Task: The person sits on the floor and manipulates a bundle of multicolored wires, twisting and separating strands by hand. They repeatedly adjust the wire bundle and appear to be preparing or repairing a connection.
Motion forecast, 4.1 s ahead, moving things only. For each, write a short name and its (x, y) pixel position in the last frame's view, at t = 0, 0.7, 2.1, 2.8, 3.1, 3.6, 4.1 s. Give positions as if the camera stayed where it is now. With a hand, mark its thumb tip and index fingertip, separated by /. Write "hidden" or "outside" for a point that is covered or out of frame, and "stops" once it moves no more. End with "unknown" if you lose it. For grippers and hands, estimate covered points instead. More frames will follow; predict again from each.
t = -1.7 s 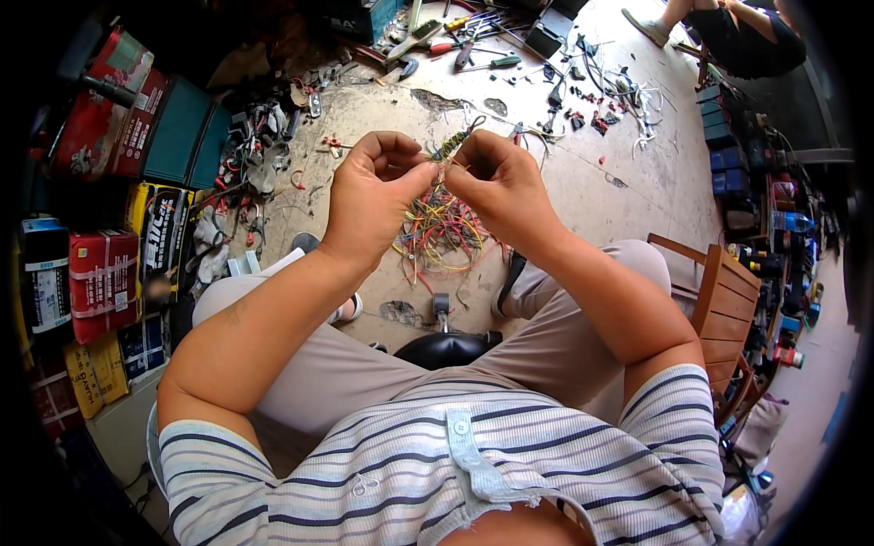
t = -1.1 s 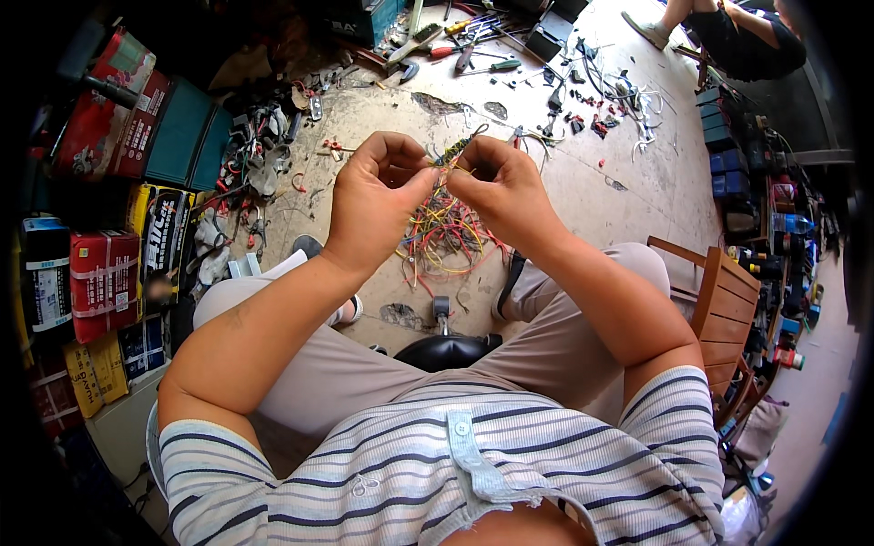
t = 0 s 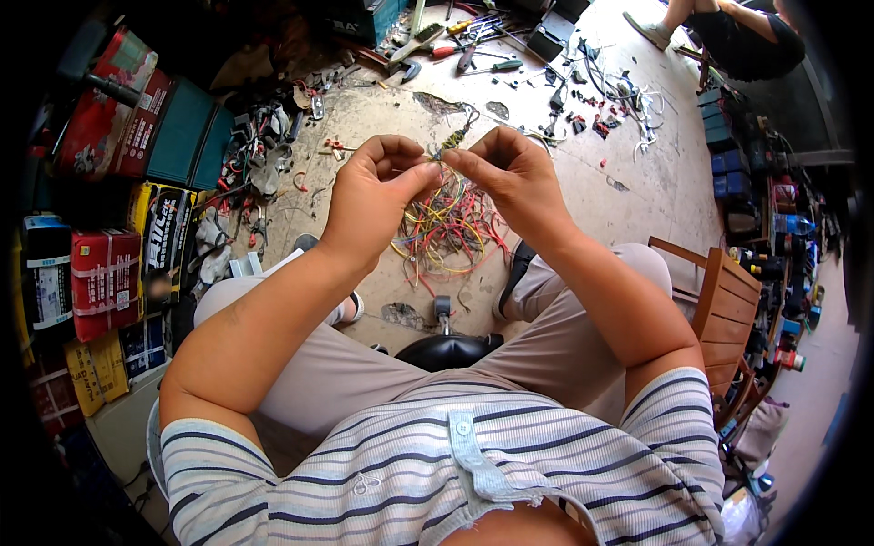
braided multicolored wire bundle: (448, 145) (458, 159) (474, 190) (443, 161) (448, 174) (462, 194) (448, 168)
left hand: (430, 168)/(422, 155) (428, 174)/(440, 166) (451, 209)/(458, 205) (433, 173)/(435, 167) (440, 182)/(444, 174) (444, 207)/(451, 197) (448, 182)/(452, 188)
right hand: (459, 152)/(471, 166) (463, 169)/(469, 175) (446, 176)/(447, 173) (481, 171)/(468, 151) (471, 183)/(465, 168) (463, 203)/(451, 158) (459, 184)/(456, 176)

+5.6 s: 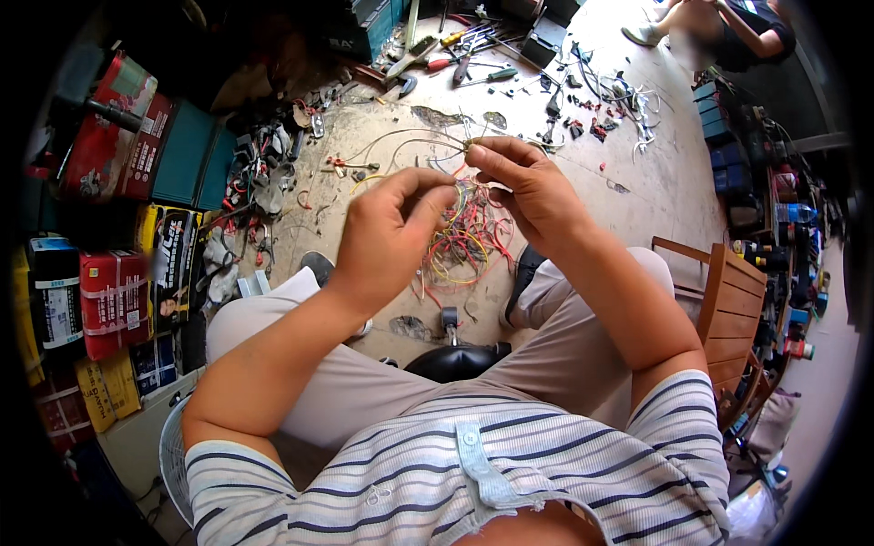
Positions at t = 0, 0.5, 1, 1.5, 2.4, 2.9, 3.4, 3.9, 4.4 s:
braided multicolored wire bundle: (466, 147) (450, 146) (449, 177) (448, 165) (449, 167) (448, 172) (448, 178) (448, 181) (443, 188)
left hand: (442, 191)/(445, 187) (434, 145)/(425, 138) (444, 174)/(444, 161) (437, 163)/(435, 157) (436, 163)/(439, 160) (435, 168)/(440, 164) (436, 172)/(441, 169) (436, 176)/(441, 176) (436, 180)/(445, 181)
right hand: (477, 151)/(474, 150) (485, 133)/(468, 135) (465, 147)/(466, 150) (464, 162)/(464, 162) (471, 178)/(463, 170) (473, 179)/(465, 173) (473, 180)/(467, 175) (464, 189)/(463, 179) (468, 185)/(463, 176)

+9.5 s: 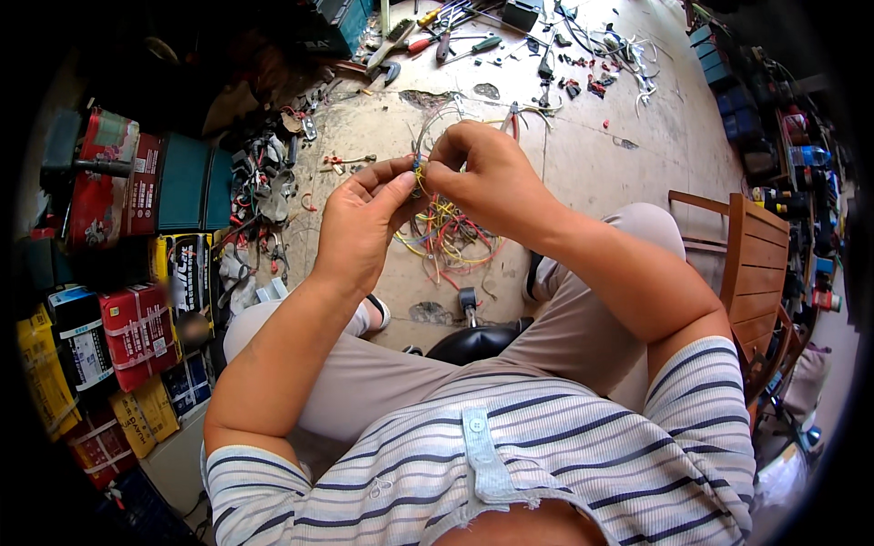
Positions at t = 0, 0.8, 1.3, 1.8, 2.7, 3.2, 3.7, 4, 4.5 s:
left hand: (408, 176)/(417, 164) (420, 181)/(416, 165) (412, 180)/(408, 169) (414, 185)/(410, 168) (417, 176)/(415, 172) (406, 176)/(395, 174) (394, 161)/(404, 165) (427, 187)/(424, 170) (415, 170)/(420, 160)
right hand: (435, 173)/(445, 169) (435, 162)/(436, 164) (432, 169)/(423, 163) (436, 168)/(434, 162) (427, 153)/(428, 148) (428, 154)/(429, 159) (434, 160)/(437, 164) (439, 157)/(438, 159) (441, 152)/(438, 146)

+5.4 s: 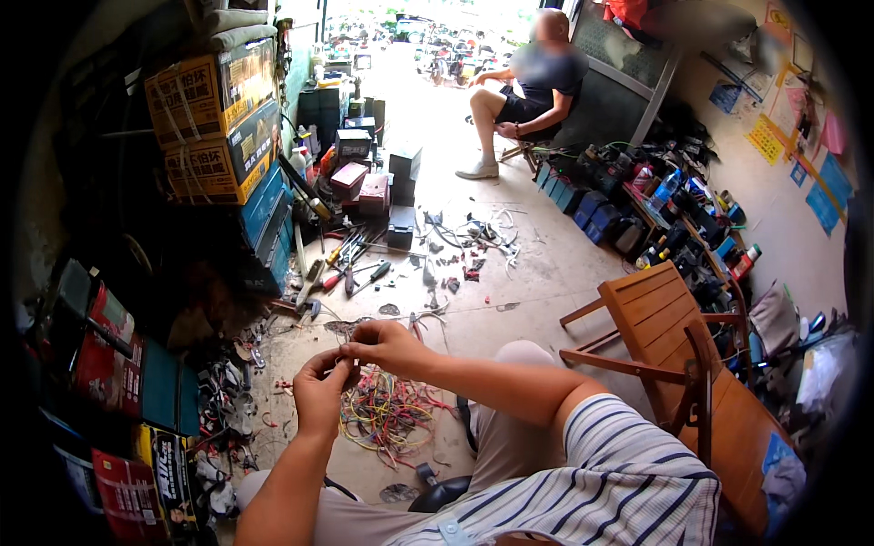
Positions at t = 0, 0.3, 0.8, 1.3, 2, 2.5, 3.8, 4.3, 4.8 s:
braided multicolored wire bundle: (343, 359) (338, 352) (334, 320) (342, 329) (317, 357) (319, 357) stops
left hand: (345, 360)/(345, 353) (330, 340)/(336, 340) (317, 311)/(325, 310) (337, 334)/(338, 331) (320, 364)/(314, 357) (323, 365)/(317, 358) (327, 364)/(324, 361) stops
right hand: (347, 350)/(350, 351) (339, 333)/(342, 334) (332, 306)/(334, 313) (341, 318)/(343, 323) (338, 359)/(335, 352) (339, 353)/(336, 352) (339, 343)/(338, 346) (338, 348)/(337, 352) (337, 341)/(336, 345)

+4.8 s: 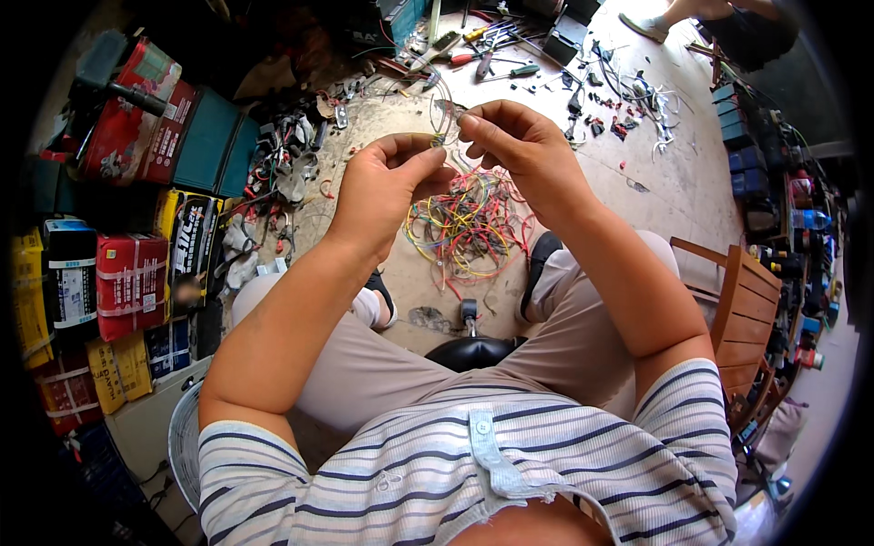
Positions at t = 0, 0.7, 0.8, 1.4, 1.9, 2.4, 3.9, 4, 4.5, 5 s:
braided multicolored wire bundle: (440, 139) (429, 132) (431, 130) (432, 130) (409, 107) (438, 123) (440, 132) stops
left hand: (440, 151)/(439, 146) (423, 138)/(430, 135) (421, 138)/(430, 134) (417, 134)/(437, 136) (392, 112)/(411, 118) (417, 126)/(434, 122) (430, 143)/(429, 133) (432, 143)/(431, 133) (435, 146)/(436, 135) (435, 150)/(436, 141)
right hand: (471, 121)/(464, 126) (475, 113)/(468, 123) (474, 113)/(467, 124) (460, 123)/(456, 137) (465, 139)/(471, 131) (469, 146)/(469, 132) (455, 152)/(459, 150) stops

